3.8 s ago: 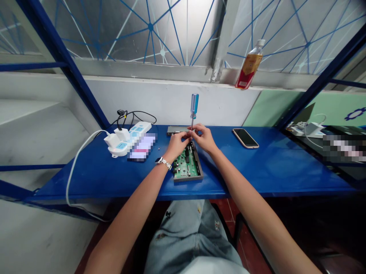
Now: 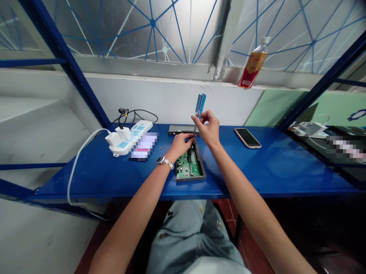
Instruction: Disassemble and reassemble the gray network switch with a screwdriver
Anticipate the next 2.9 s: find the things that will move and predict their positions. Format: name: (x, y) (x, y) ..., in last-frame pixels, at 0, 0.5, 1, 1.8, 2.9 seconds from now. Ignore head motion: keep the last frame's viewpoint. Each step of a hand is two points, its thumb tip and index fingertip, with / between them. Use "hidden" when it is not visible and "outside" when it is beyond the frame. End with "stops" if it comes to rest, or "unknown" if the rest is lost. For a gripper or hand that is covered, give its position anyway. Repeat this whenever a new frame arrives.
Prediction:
blue-handled screwdriver: (198, 114) (207, 110) (210, 125) (207, 127) (208, 128)
small metal screw: (160, 148) hidden hidden hidden (181, 126)
left hand: (195, 138)/(198, 137) (180, 133)/(181, 132) (160, 146)/(161, 147) (164, 147)/(165, 149) (180, 125)/(178, 127)
right hand: (193, 116)/(200, 119) (203, 110)/(206, 113) (214, 122)/(213, 122) (212, 125)/(210, 125) (213, 127)/(212, 127)

